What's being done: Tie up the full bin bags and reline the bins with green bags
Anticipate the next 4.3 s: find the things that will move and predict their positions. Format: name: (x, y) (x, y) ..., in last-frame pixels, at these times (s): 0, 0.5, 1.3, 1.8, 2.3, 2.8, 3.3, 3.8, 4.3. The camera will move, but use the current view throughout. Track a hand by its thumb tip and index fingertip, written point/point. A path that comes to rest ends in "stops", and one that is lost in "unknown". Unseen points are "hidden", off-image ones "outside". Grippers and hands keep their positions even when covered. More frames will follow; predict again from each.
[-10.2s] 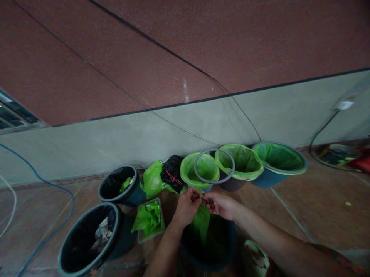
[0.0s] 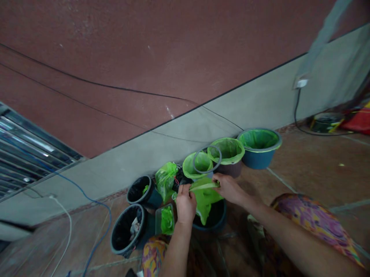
green plastic bin liner: (205, 197) (197, 199) (196, 197) (200, 195) (221, 212) (212, 213) (218, 220) (211, 202) (205, 190)
left hand: (188, 193)/(192, 186) (173, 206)/(170, 193) (173, 194)/(172, 184) (164, 205)/(162, 198) (198, 206)/(190, 188) (180, 189)/(185, 185) (198, 198)/(194, 181) (173, 192)/(176, 190) (167, 196)/(165, 195)
right hand: (217, 188)/(215, 187) (224, 182)/(218, 178) (218, 182)/(213, 182) (219, 176)/(216, 175) (213, 181)/(210, 181) (221, 184)/(211, 178) (215, 187)/(211, 185) (219, 190)/(211, 186) (209, 206)/(206, 208)

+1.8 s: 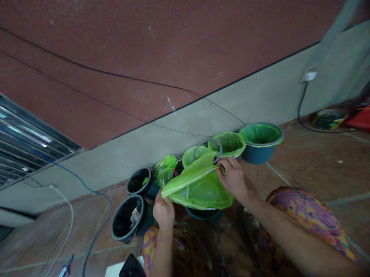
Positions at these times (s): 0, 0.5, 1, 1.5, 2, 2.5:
green plastic bin liner: (200, 187) (220, 203) (211, 204) (217, 210) (210, 193) (205, 182)
left hand: (163, 196)/(162, 189) (197, 197)/(190, 180) (180, 180)/(185, 177) (197, 190)/(194, 173) (173, 183)/(176, 182) (167, 187)/(165, 186)
right hand: (219, 168)/(217, 168) (214, 173)/(211, 173) (221, 177)/(211, 171) (215, 179)/(211, 177) (218, 182)/(211, 178) (209, 197)/(205, 199)

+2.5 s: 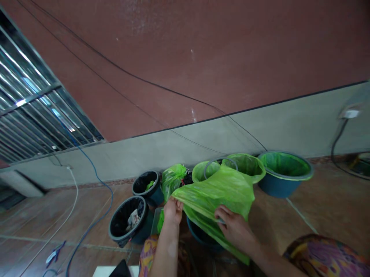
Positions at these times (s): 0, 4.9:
green plastic bin liner: (219, 202) (209, 212)
left hand: (176, 196)/(175, 195) (232, 233)/(228, 233)
right hand: (221, 220)/(217, 222) (217, 197)/(219, 201)

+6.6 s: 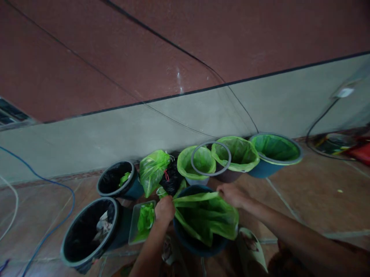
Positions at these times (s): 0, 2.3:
left hand: (168, 203)/(171, 204) (187, 190)/(189, 192)

